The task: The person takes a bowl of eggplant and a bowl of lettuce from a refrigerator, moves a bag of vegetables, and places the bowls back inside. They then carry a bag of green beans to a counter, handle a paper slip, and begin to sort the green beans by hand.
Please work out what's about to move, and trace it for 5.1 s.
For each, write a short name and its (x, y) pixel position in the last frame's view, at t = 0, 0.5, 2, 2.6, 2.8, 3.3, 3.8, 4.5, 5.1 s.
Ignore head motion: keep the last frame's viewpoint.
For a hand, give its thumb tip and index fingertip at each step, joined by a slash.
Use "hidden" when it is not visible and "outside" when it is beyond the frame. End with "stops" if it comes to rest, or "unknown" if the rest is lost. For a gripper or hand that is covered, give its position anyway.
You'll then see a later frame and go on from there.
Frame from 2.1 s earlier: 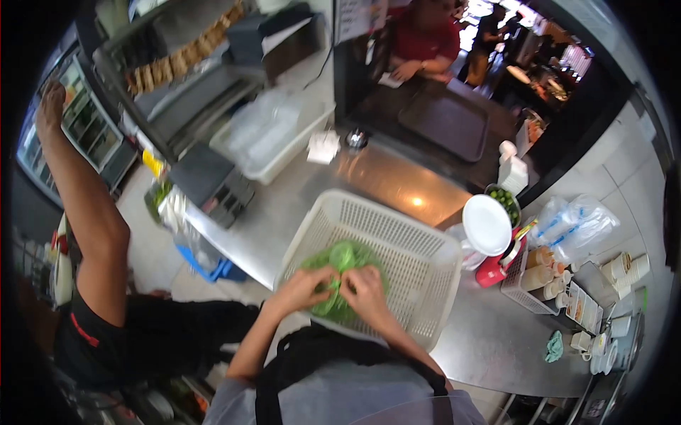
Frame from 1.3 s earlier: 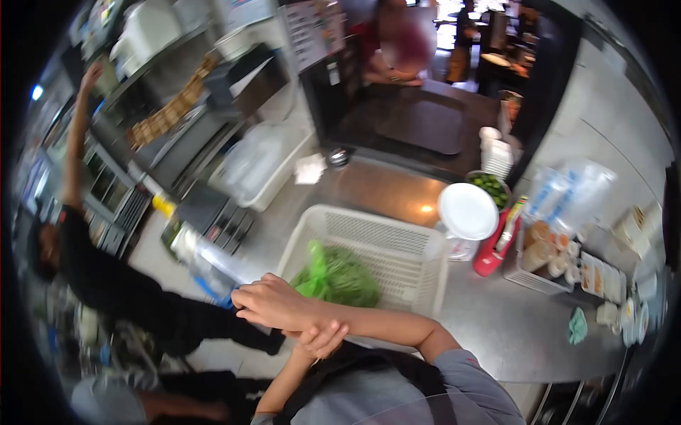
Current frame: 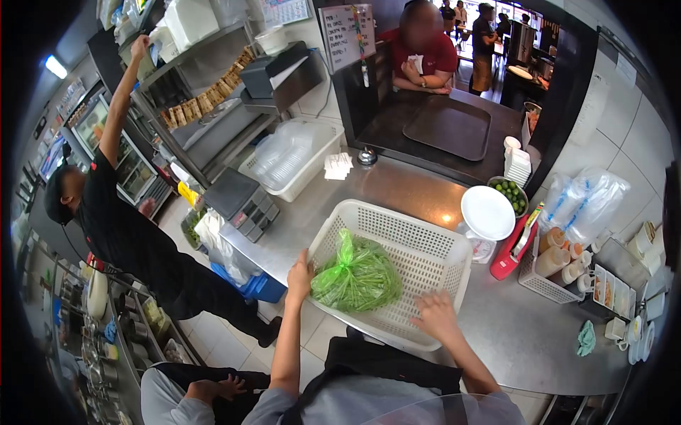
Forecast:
green plastic bag of green beans: (356, 276) (372, 288) (361, 290) (360, 292) (362, 292) (362, 292) (362, 290) (366, 292) (367, 293)
left hand: (312, 263)/(304, 246) (348, 287)/(350, 268) (359, 292)/(355, 285) (364, 295)/(359, 290) (364, 296)/(360, 291) (358, 291)/(354, 290) (361, 294)/(355, 292) stops
right hand: (414, 319)/(418, 294) (382, 308)/(376, 296) (376, 273)/(371, 285) (372, 291)/(373, 288) (373, 294)/(375, 290) (375, 291)/(377, 288) (368, 291)/(364, 285) (371, 292)/(364, 279) (372, 291)/(372, 279)

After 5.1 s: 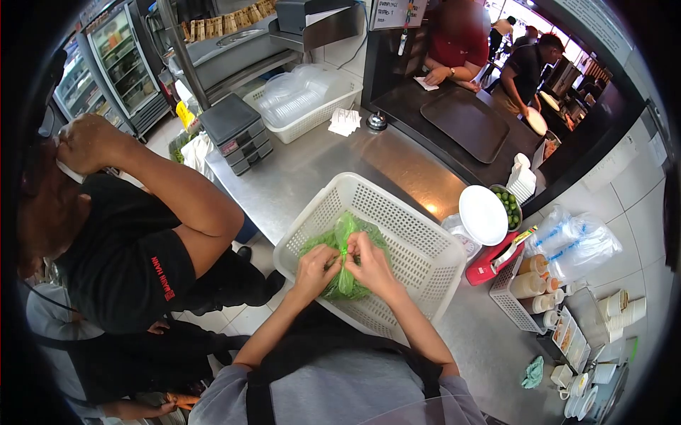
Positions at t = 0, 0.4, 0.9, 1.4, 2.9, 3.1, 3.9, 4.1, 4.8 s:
right hand: (349, 256)/(353, 244) (350, 257)/(351, 248) (353, 257)/(350, 245) (348, 257)/(350, 244) (346, 262)/(344, 251) (347, 262)/(345, 253) (347, 261)/(345, 249) (348, 264)/(345, 251) (354, 264)/(355, 259)

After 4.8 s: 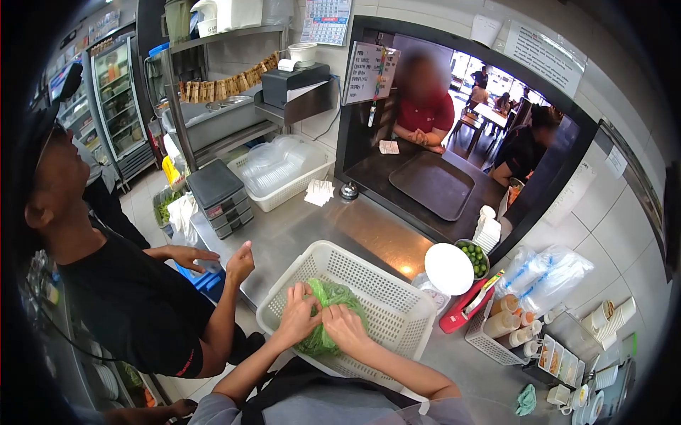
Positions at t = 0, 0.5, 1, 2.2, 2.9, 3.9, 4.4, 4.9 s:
left hand: (322, 314)/(316, 310) (320, 312)/(314, 307) (323, 314)/(316, 306) (320, 312)/(317, 305) (316, 326)/(317, 316) (313, 300)/(316, 290) (298, 306)/(298, 303) (296, 291)/(299, 283)
right hand: (331, 320)/(331, 316) (326, 314)/(329, 312) (327, 316)/(324, 306) (330, 315)/(332, 313) (339, 316)/(334, 303) (344, 292)/(347, 292) (317, 317)/(319, 309) (338, 328)/(341, 321)

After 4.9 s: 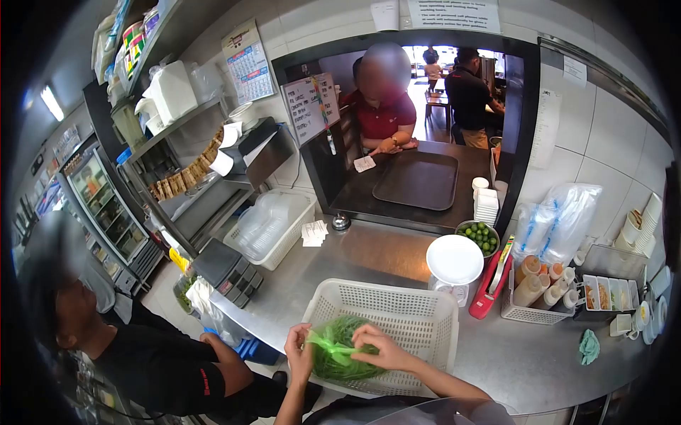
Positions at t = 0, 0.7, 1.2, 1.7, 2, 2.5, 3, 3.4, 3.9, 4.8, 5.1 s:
left hand: (311, 335)/(310, 327) (278, 298)/(286, 295) (254, 303)/(268, 301) (307, 328)/(289, 306) (303, 320)/(283, 298) (273, 333)/(275, 323) (266, 315)/(273, 316) (264, 315)/(272, 315) (261, 316)/(272, 315) (268, 317)/(280, 314) (269, 322)/(275, 326)
right hand: (354, 358)/(356, 350) (337, 338)/(327, 331) (364, 341)/(358, 345) (358, 364)/(344, 368) (350, 375)/(345, 378) (385, 316)/(376, 317) (390, 323)/(387, 322) (447, 295)/(465, 303) (455, 287)/(464, 299) (397, 319)/(409, 273) (368, 345)/(364, 337)

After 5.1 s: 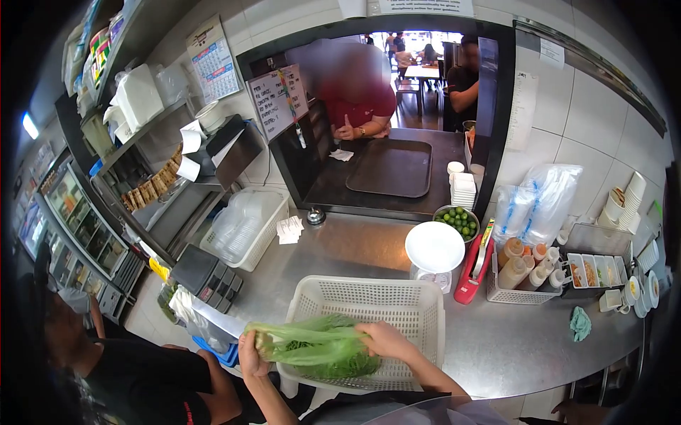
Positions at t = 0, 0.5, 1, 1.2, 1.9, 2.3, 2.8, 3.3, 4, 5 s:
left hand: (252, 328)/(257, 331) (252, 324)/(260, 328) (278, 367)/(278, 361) (268, 343)/(277, 342) (294, 348)/(277, 329) (294, 347)/(284, 328) (394, 395)/(412, 382) (396, 384)/(412, 374) (231, 144)/(208, 124) (183, 143)/(179, 134)
right hand: (354, 342)/(350, 334) (315, 341)/(312, 297) (366, 323)/(357, 321) (369, 320)/(362, 320) (368, 318)/(364, 309) (361, 332)/(352, 323) (253, 375)/(240, 360) (297, 404)/(294, 401) (371, 301)/(375, 273) (372, 304)/(372, 273)

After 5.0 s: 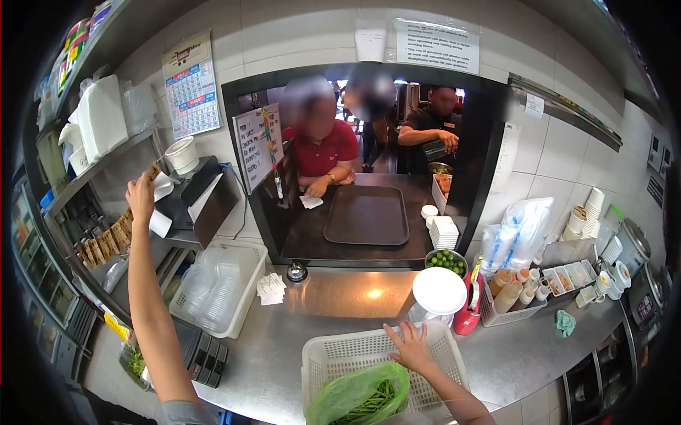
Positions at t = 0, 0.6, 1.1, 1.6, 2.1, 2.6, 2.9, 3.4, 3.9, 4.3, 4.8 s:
white printed order slip: (161, 185) (191, 169) (482, 318) (535, 334) (543, 321) (557, 162) (536, 105) (528, 106) (523, 102) (558, 120) (558, 120)
white printed order slip: (160, 221) (192, 184) (429, 340) (487, 368) (468, 373) (469, 340) (468, 340) (459, 343) (466, 342) (500, 329) (509, 313)
curled white order slip: hidden hidden (411, 345) (486, 381) (473, 390) (492, 368) (486, 367) (481, 369) (485, 369) (510, 361) (500, 362)
left hand: (151, 186)/(147, 174) (176, 176)/(177, 175) (446, 308)/(443, 305) (496, 349)/(498, 339) (479, 361)/(476, 360) (482, 353)/(480, 351) (476, 353)/(475, 352) (470, 355)/(469, 354) (472, 357)/(472, 356) (499, 344)/(497, 344) (492, 344)/(489, 345)
right hand: (389, 355)/(388, 327) (390, 356)/(389, 328) (461, 342)/(458, 331) (519, 338)/(516, 337) (527, 326)/(521, 327) (543, 162)/(538, 151) (538, 109)/(537, 105) (529, 121)/(525, 111) (525, 111)/(526, 98) (526, 331)/(493, 307) (519, 301)/(516, 304)

